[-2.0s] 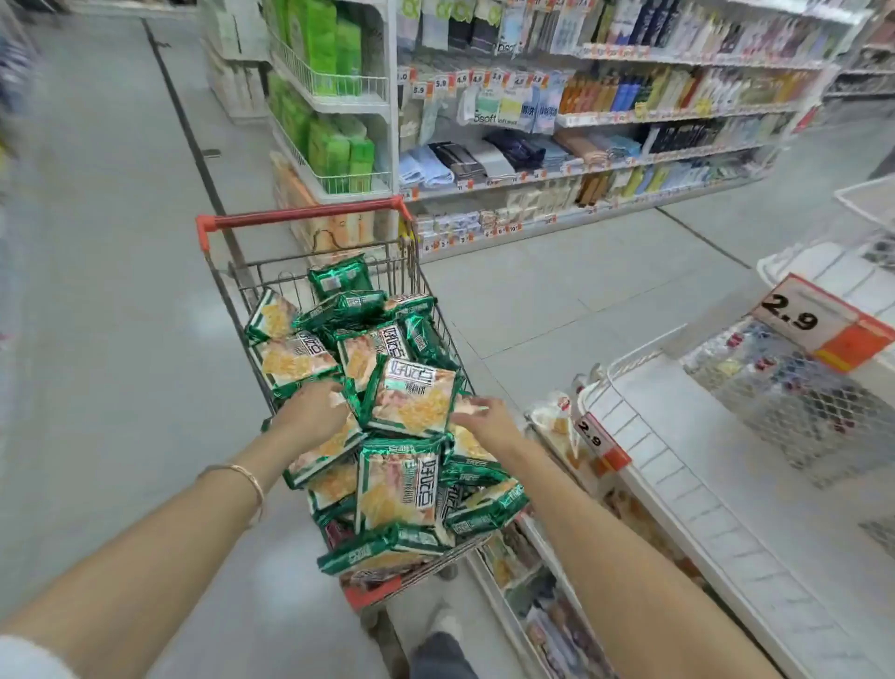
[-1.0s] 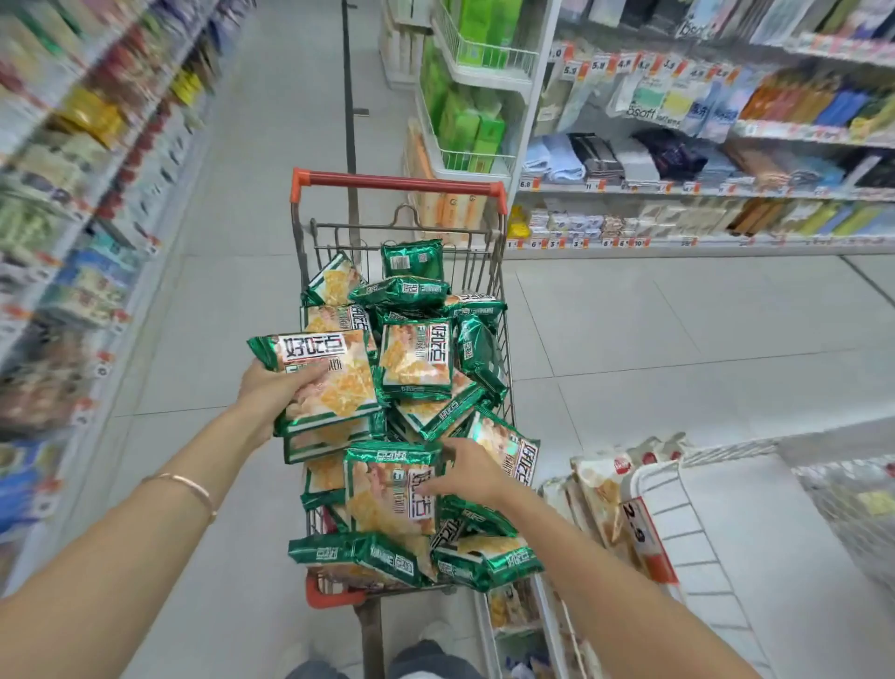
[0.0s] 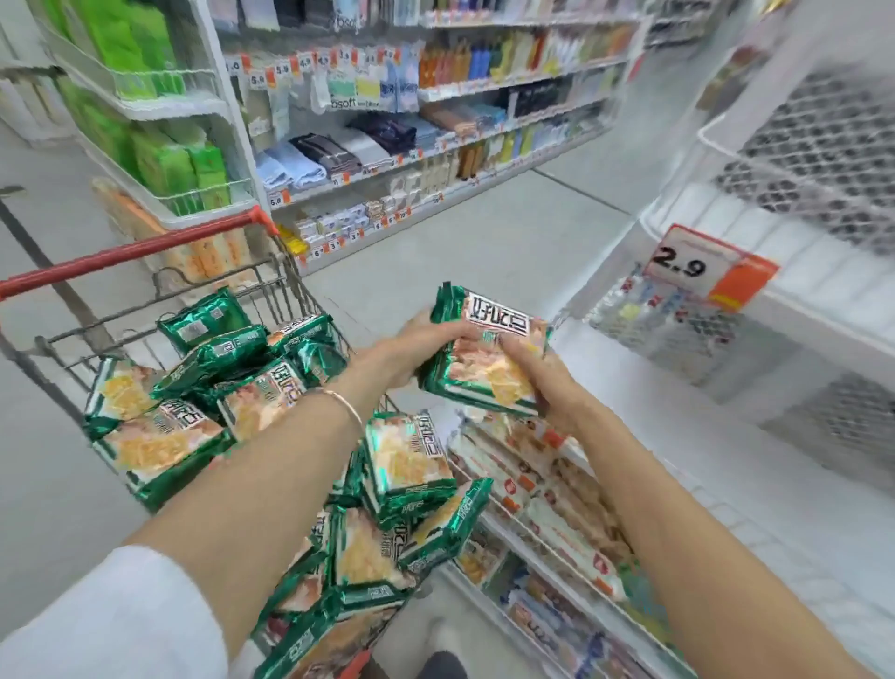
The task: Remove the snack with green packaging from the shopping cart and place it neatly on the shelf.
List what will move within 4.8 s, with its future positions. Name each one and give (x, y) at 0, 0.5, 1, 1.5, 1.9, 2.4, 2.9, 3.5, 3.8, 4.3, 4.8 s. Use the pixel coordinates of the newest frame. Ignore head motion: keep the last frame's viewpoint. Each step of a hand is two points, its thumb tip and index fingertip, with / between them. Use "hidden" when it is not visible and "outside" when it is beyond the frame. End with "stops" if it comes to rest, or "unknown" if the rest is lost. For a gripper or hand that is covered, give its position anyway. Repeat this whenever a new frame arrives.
green snack packet: (436, 336) (640, 349) (640, 320) (648, 318) (644, 314) (643, 309) stops
green snack packet: (492, 353) (627, 388) (622, 361) (623, 346) (618, 343) stops
green snack packet: (447, 524) (447, 524) (447, 524) (447, 524) (447, 524) (447, 524) (447, 524) (447, 524) (449, 530) (383, 463) (271, 466)
left hand: (488, 342)/(469, 327) (615, 380)/(620, 337) (611, 373)/(632, 314) (593, 345)/(636, 303) (592, 353)/(631, 300) (594, 340)/(632, 305) (528, 360)/(528, 309) (325, 485)/(291, 444) (329, 490)/(298, 464) (392, 455)/(390, 473) (276, 438)/(247, 483)
right hand: (487, 347)/(506, 346) (622, 393)/(667, 361) (617, 370)/(675, 327) (605, 367)/(674, 331) (606, 378)/(645, 333) (618, 385)/(628, 339) (602, 381)/(600, 352) (437, 498)/(479, 464) (473, 531)/(500, 488) (434, 475)/(418, 440) (421, 454)/(437, 439)

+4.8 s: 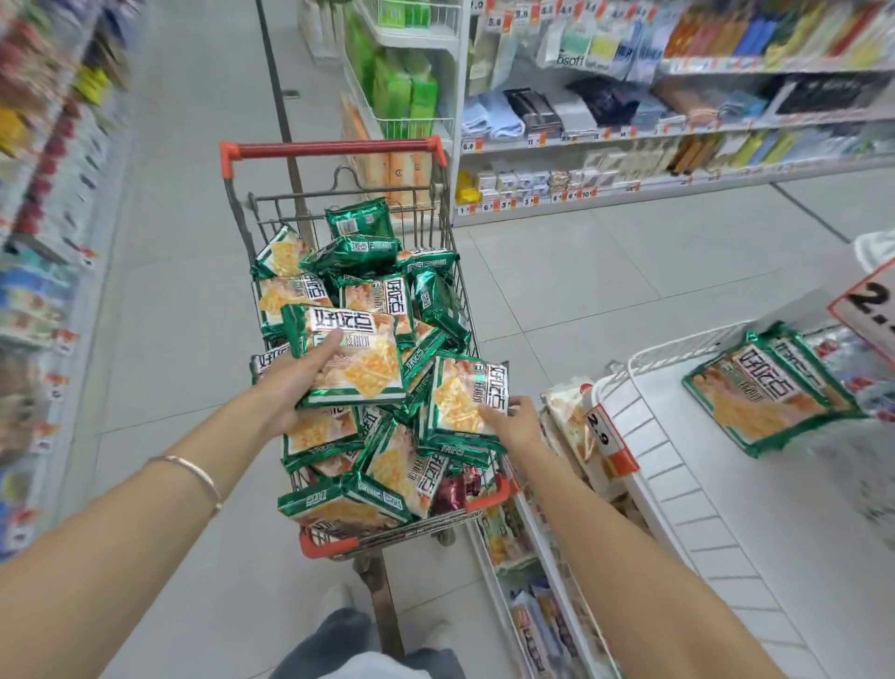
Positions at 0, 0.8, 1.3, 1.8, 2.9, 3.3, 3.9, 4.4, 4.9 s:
green snack packet: (350, 354) (540, 324) (790, 408) (759, 400) (751, 385) (737, 383) stops
green snack packet: (466, 399) (586, 348) (749, 434) (714, 421) (704, 407) (703, 397) stops
green snack packet: (459, 444) (459, 444) (459, 444) (459, 444) (459, 444) (459, 444) (459, 444) (473, 421) (320, 373)
left hand: (352, 325)/(327, 357) (563, 338)/(559, 349) (719, 428)/(790, 344) (689, 412)/(762, 350) (677, 406)/(762, 351) (633, 359)/(666, 308) (360, 381)/(361, 344) (330, 392)/(327, 370) (321, 349)/(304, 372)
right hand: (478, 410)/(502, 406) (616, 356)/(632, 371) (730, 450)/(764, 433) (699, 439)/(728, 413) (700, 422)/(798, 384) (677, 414)/(716, 378) (468, 445)/(485, 450) (470, 422)/(469, 429) (390, 437)/(385, 423)

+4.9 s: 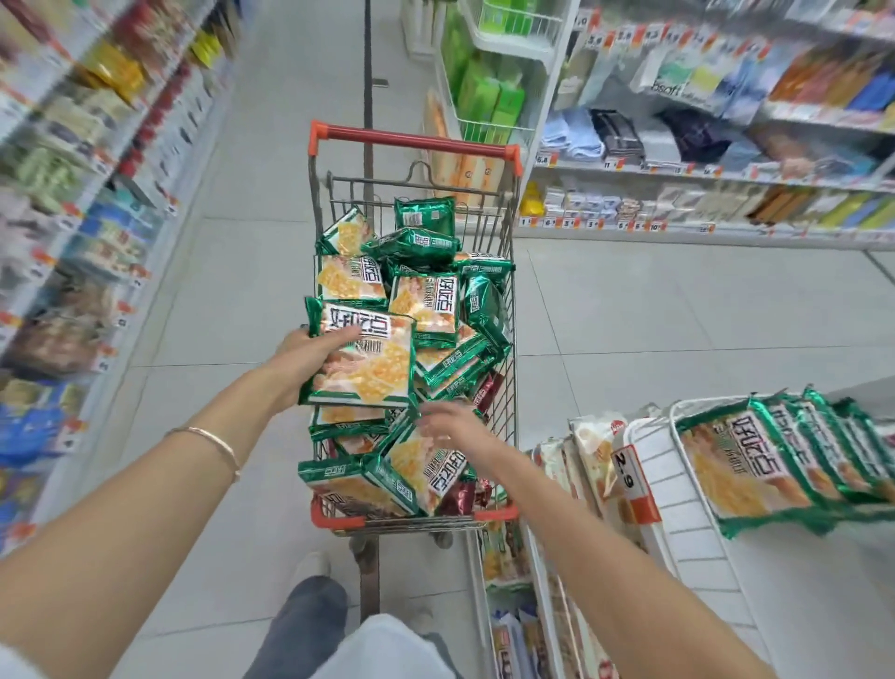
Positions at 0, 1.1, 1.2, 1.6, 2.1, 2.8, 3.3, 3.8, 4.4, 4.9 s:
green snack packet: (364, 354) (547, 354) (602, 369) (835, 470) (742, 466) (754, 460) (744, 471) stops
green snack packet: (358, 486) (604, 380) (665, 407) (768, 493) (691, 480) (699, 481) (698, 473) stops
green snack packet: (341, 337) (341, 337) (341, 337) (341, 337) (341, 337) (341, 337) (341, 337) (345, 355) (274, 307) (297, 297)
green snack packet: (350, 417) (350, 417) (350, 417) (350, 417) (350, 417) (350, 417) (350, 417) (350, 417) (352, 392) (414, 377)
left hand: (370, 332)/(348, 350) (600, 339)/(553, 320) (686, 361)/(633, 354) (754, 464)/(814, 415) (753, 439)/(752, 426) (732, 461)/(758, 428) (495, 376)/(506, 350) (297, 315)/(296, 306) (264, 301)/(261, 292) (293, 275)/(283, 277)
right hand: (417, 430)/(413, 415) (592, 404)/(640, 412) (665, 428)/(663, 426) (760, 496)/(857, 519) (793, 490)/(814, 495) (720, 500)/(740, 463) (544, 472)/(544, 436) (382, 366)/(397, 372) (371, 396)/(393, 414) (457, 364)/(445, 366)

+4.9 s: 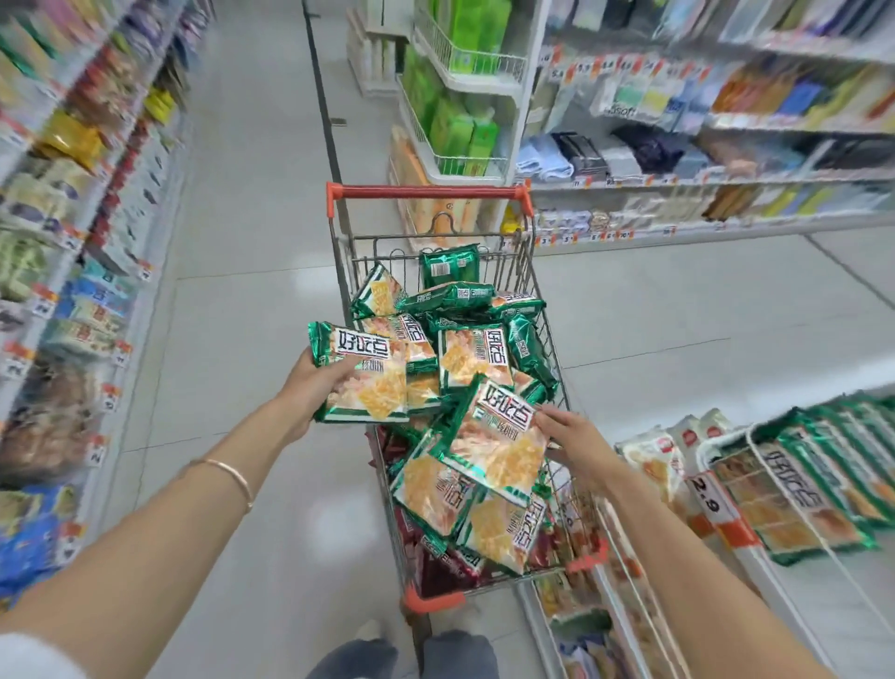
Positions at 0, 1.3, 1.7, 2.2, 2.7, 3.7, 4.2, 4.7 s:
green snack packet: (361, 372) outside outside outside outside outside stops
green snack packet: (496, 438) outside outside outside outside outside stops
green snack packet: (434, 487) (434, 487) (434, 487) (434, 487) (434, 487) (434, 487) (451, 482) (456, 474)
left hand: (364, 353)/(343, 354) outside outside outside (894, 531)/outside (468, 445)/(459, 390) (403, 454)/(379, 424) (438, 449)/(425, 453)
right hand: (536, 419)/(522, 422) outside outside outside outside (556, 503)/(557, 472) (460, 494)/(476, 498) (528, 458)/(532, 451)

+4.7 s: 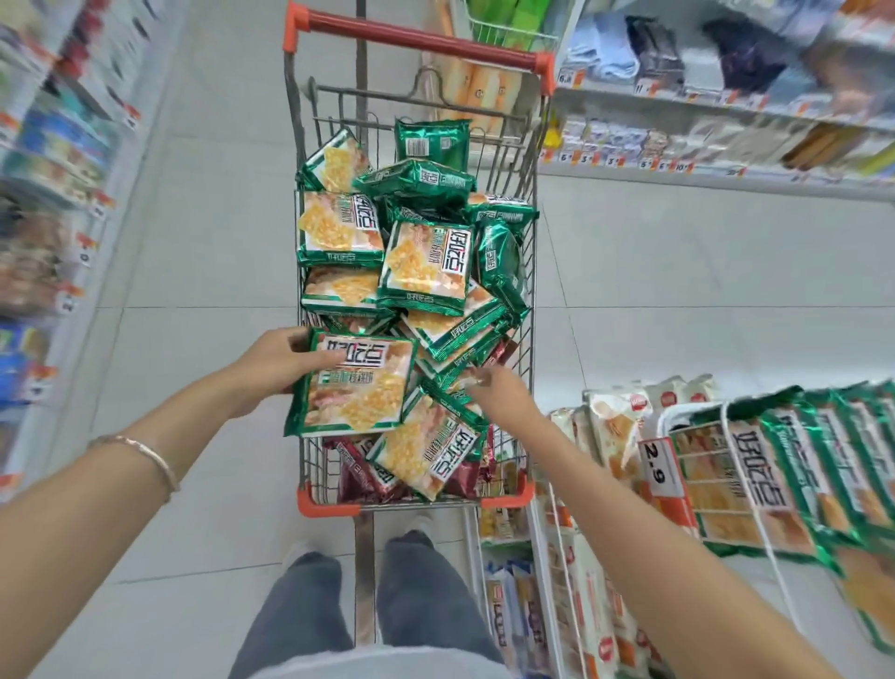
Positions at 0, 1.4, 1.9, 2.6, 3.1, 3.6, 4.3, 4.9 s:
green snack packet: (354, 384) (721, 497) outside outside stops
green snack packet: (427, 445) (817, 562) (888, 675) (867, 608) (886, 608) stops
green snack packet: (427, 265) (427, 265) (427, 265) (427, 265) (427, 265) (427, 265) (426, 267) (321, 245)
green snack packet: (454, 322) (454, 322) (454, 322) (454, 322) (454, 322) (454, 322) (449, 311) (445, 302)
left hand: (350, 353)/(339, 356) (856, 613)/(759, 477) (867, 628)/outside (824, 564)/outside (771, 491)/(801, 447) (377, 287)/(386, 275) (359, 214)/(349, 206) (301, 203)/(303, 218)
right hand: (466, 384)/(477, 379) (834, 556)/(783, 538) outside (810, 642)/outside outside (485, 391)/(484, 370) (473, 254)/(471, 250) (454, 311)/(487, 315)

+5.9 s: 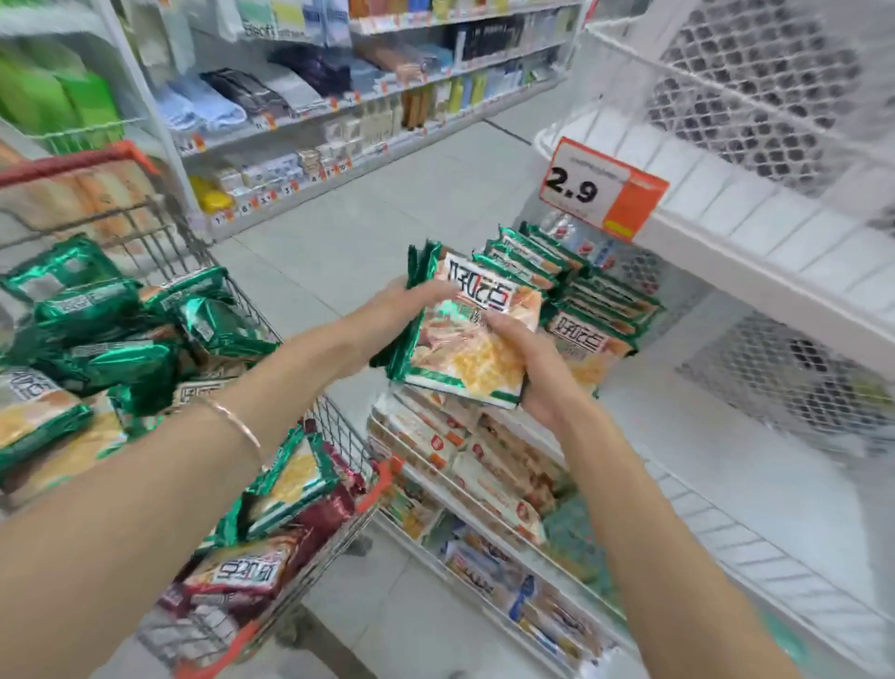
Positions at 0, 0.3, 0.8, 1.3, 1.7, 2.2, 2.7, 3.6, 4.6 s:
green snack packet: (417, 319) (638, 313) (600, 366) (597, 363) (579, 363) (579, 363) hidden hidden hidden
green snack packet: (468, 329) (617, 363) (575, 400) (565, 394) (554, 398) (554, 398) (554, 398) hidden hidden
green snack packet: hidden hidden hidden hidden (217, 419) (217, 419) (206, 419) (94, 459) (545, 374)
green snack packet: (224, 329) (224, 329) (224, 329) (224, 329) (224, 329) (224, 329) (224, 329) (220, 321) (585, 367)
left hand: (463, 289)/(451, 300) (617, 366)/(575, 294) (585, 400)/(587, 325) (565, 384)/(574, 323) (531, 361)/(526, 308) (160, 454)/(144, 410) (28, 513)/(25, 483) (43, 418)/(58, 455) (642, 350)/(573, 347)
right hand: (479, 321)/(476, 321) (623, 356)/(643, 339) (615, 374)/(626, 372) (594, 412)/(582, 367) (587, 383)/(578, 340) (329, 420)/(317, 385) (222, 427)/(258, 426) (228, 295)/(233, 286) (626, 398)/(616, 338)

